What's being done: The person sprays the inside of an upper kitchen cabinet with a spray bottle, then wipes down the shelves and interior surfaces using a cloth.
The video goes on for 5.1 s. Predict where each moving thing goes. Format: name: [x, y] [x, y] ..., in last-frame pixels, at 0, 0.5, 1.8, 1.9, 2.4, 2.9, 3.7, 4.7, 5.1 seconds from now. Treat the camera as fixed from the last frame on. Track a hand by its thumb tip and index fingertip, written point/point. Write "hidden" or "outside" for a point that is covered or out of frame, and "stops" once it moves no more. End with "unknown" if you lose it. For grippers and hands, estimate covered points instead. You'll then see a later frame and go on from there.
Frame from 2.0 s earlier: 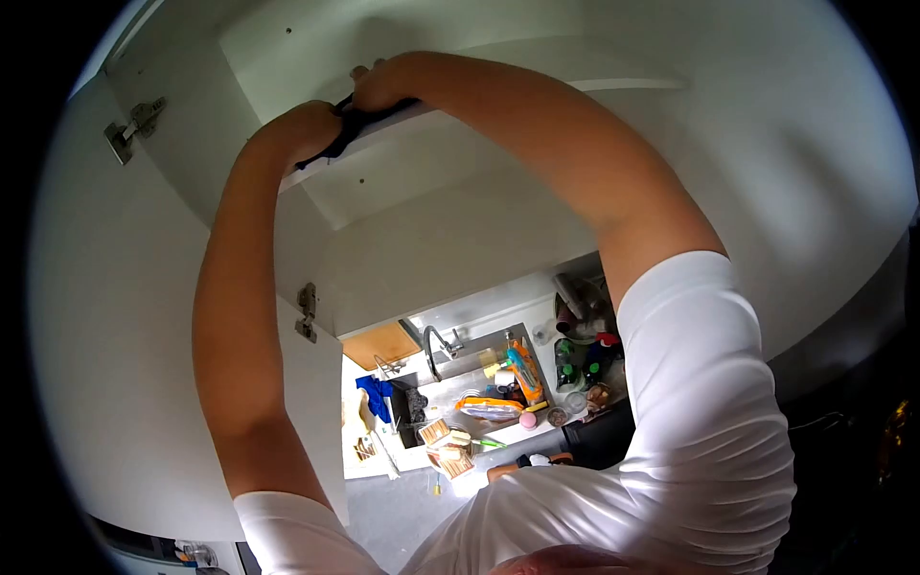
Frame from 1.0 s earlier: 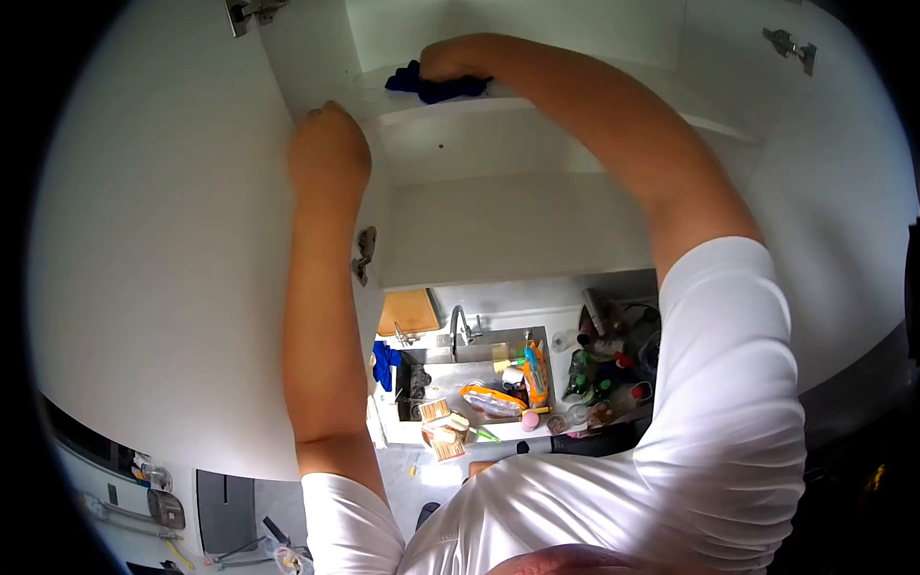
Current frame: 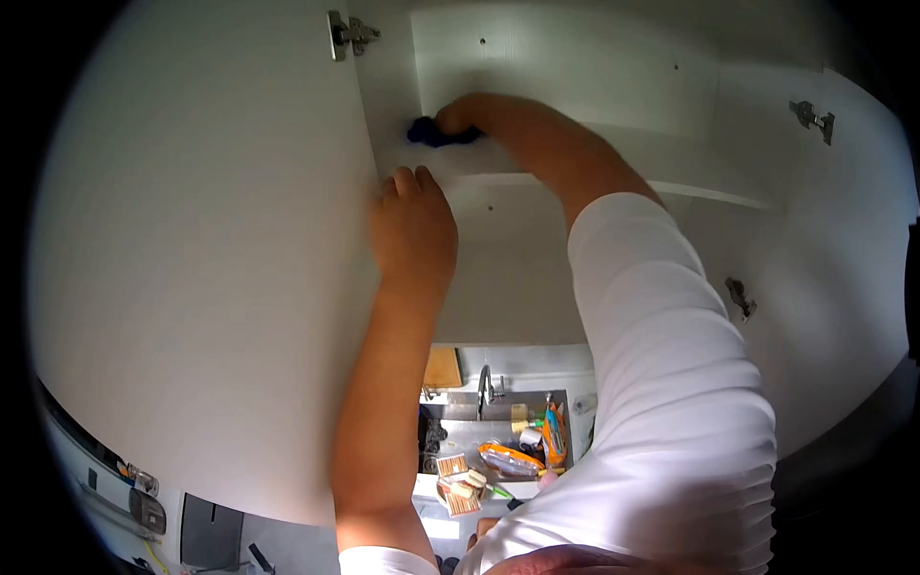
dark blue cleaning cloth: [438, 132] [437, 144] [669, 150] [664, 150] [412, 174] [479, 176] [638, 181] [719, 164] [660, 142]
left hand: [423, 202]/[414, 172] [421, 210]/[418, 174] [414, 209]/[423, 170] [414, 209]/[423, 171] [406, 246]/[404, 199] [414, 244]/[406, 213] [495, 140]/[456, 114] [500, 138]/[461, 114] [498, 141]/[464, 121]
right hand: [436, 135]/[449, 131] [442, 142]/[451, 140] [655, 147]/[655, 141] [648, 143]/[652, 138] [384, 162]/[403, 155] [449, 166]/[466, 175] [630, 185]/[641, 197] [709, 155]/[717, 157] [637, 134]/[642, 127]

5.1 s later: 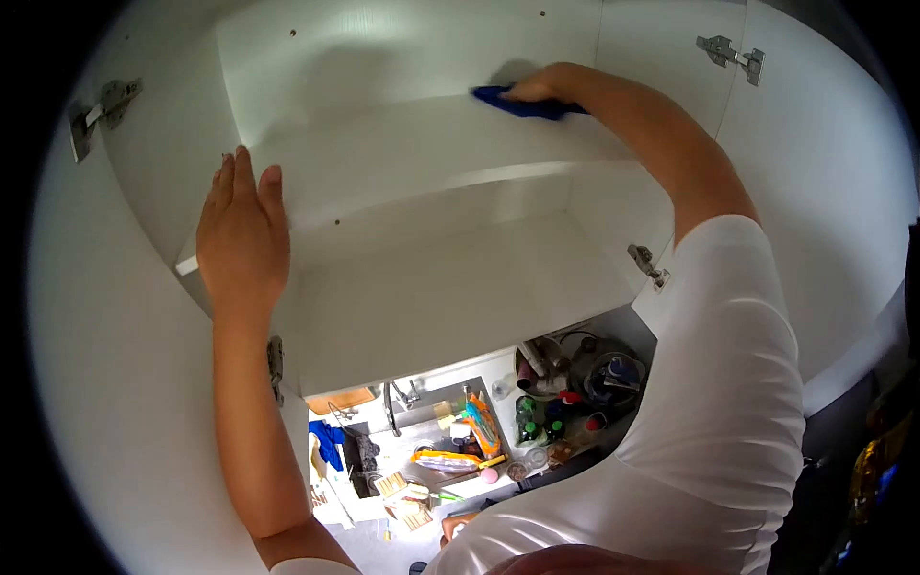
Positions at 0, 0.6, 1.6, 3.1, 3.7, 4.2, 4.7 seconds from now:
dark blue cleaning cloth: [523, 102] [488, 114] [559, 104] [564, 110] [241, 183] [222, 252] [598, 172]
right hand: [490, 99]/[499, 89] [477, 115]/[473, 104] [538, 100]/[550, 95] [544, 102]/[558, 96] [210, 202]/[228, 175] [186, 261]/[200, 236] [599, 170]/[597, 143]

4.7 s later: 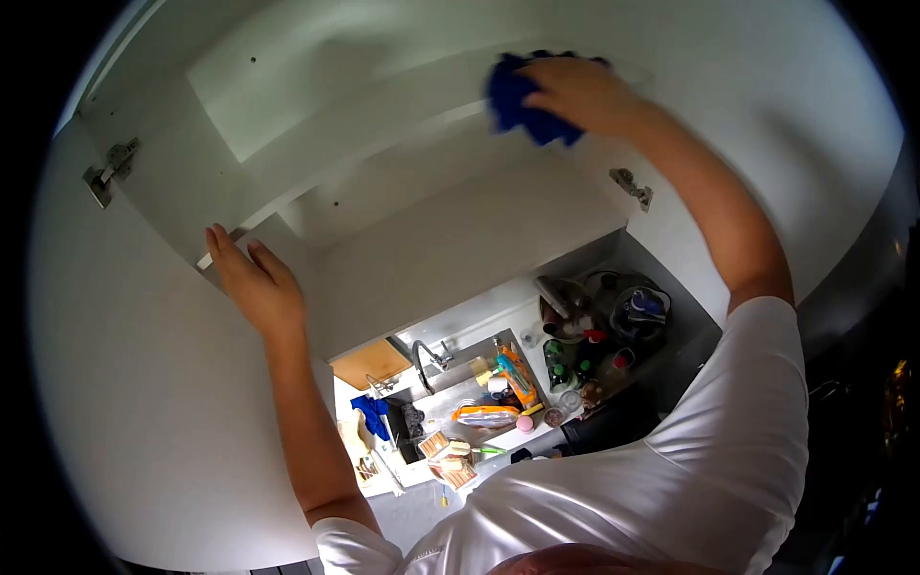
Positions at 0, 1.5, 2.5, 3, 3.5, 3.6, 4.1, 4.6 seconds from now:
dark blue cleaning cloth: [532, 101] [594, 4] outside [258, 60] [281, 35] [230, 83] [289, 128] [170, 89]
left hand: [250, 244]/[220, 226] [285, 154]/[245, 138] [284, 150]/[242, 141] [281, 151]/[238, 145] [283, 151]/[236, 146] [283, 154]/[235, 147] [271, 156]/[225, 148] [244, 186]/[188, 166]
right hand: [529, 98]/[526, 75] [595, 11]/outside outside [267, 73]/[250, 57] [286, 38]/[258, 24] [234, 83]/[208, 69] [282, 131]/[275, 139] [167, 100]/[166, 77]

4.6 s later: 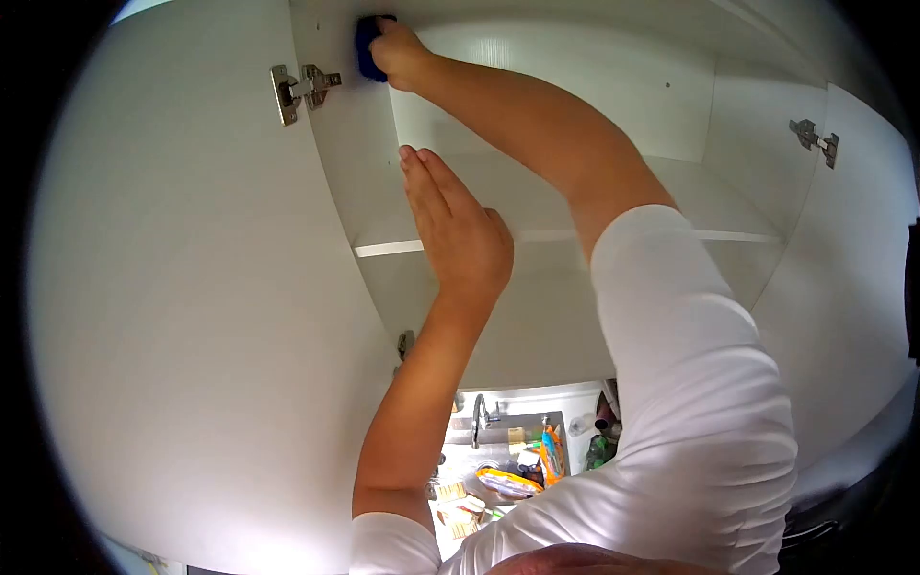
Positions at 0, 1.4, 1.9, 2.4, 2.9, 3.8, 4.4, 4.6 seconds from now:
dark blue cleaning cloth: [374, 47] [721, 212] [446, 207] [755, 211] [649, 152] [595, 122] [442, 127] [561, 112]
left hand: [465, 204]/[422, 149] [484, 163]/[450, 142] [398, 135]/[387, 131] [486, 171]/[456, 164] [488, 173]/[452, 150] [484, 177]/[448, 155] [489, 177]/[453, 149] [494, 175]/[455, 149]
right hand: [369, 57]/[371, 33] [692, 199]/[691, 203] [470, 226]/[451, 213] [747, 202]/[744, 193] [647, 133]/[632, 121] [616, 138]/[583, 139] [453, 142]/[425, 139] [570, 113]/[542, 94]

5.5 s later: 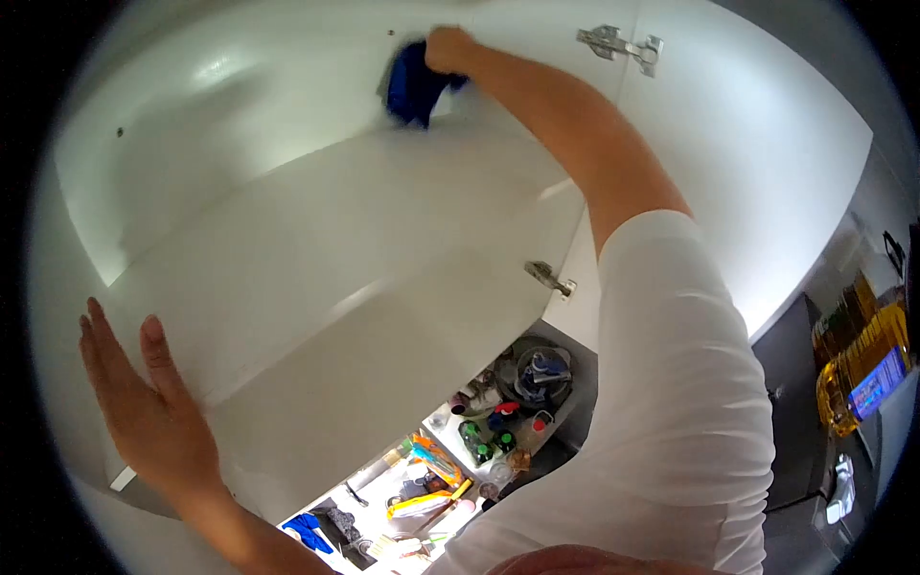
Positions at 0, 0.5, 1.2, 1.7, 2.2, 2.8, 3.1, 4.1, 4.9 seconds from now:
dark blue cleaning cloth: [417, 83] [507, 125] [271, 338] [300, 357] [146, 428] [565, 179] [553, 186] [493, 302] [490, 299]
left hand: [146, 322]/[94, 301] [154, 325]/[92, 297] [119, 397]/[79, 355] outside/[184, 554] [264, 556]/[229, 540] [356, 498]/[326, 477] [380, 484]/[355, 462] [353, 499]/[326, 484] [287, 465]/[264, 454]
right hand: [419, 61]/[422, 42] [513, 130]/[508, 109] [347, 344]/[323, 301] [276, 371]/[241, 326] [170, 474]/[157, 458] [562, 198]/[549, 163] [543, 212]/[533, 175] [483, 315]/[481, 286] [466, 325]/[466, 296]

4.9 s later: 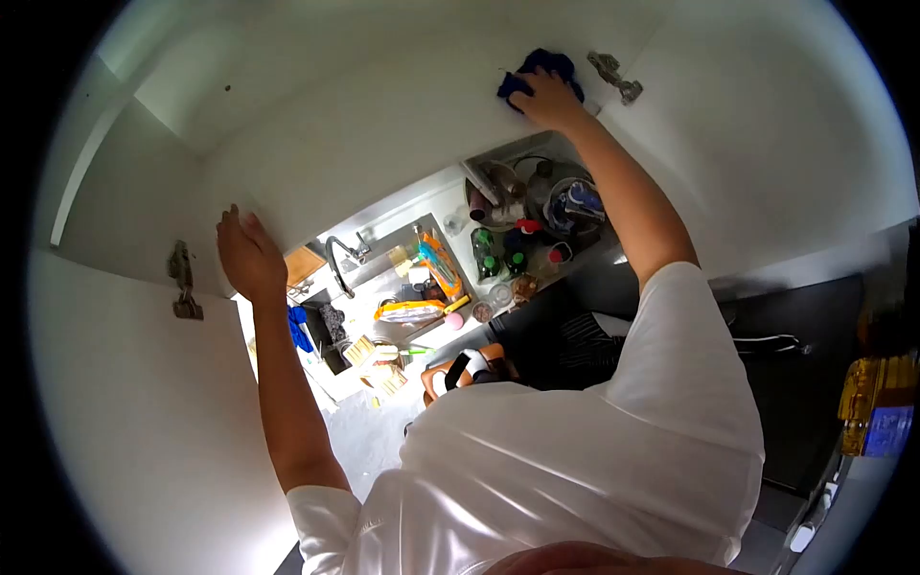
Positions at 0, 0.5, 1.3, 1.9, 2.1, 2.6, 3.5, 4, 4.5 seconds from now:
dark blue cleaning cloth: [539, 79] [436, 78] [314, 108] [385, 97] [361, 115] [534, 88] [350, 119] [258, 127] [219, 198]
left hand: [250, 215]/[233, 207] [243, 210]/[224, 207] [246, 212]/[222, 207] [246, 208]/[223, 204] [247, 210]/[225, 206] [241, 213]/[222, 206] [279, 338]/[261, 321] [306, 379]/[291, 361] [321, 374]/[306, 359]
right hand: [503, 98]/[512, 72] [419, 114]/[417, 81] [298, 148]/[314, 137] [355, 143]/[356, 136] [370, 150]/[362, 137] [523, 106]/[511, 89] [339, 156]/[343, 140] [234, 148]/[244, 148] [209, 222]/[213, 219]

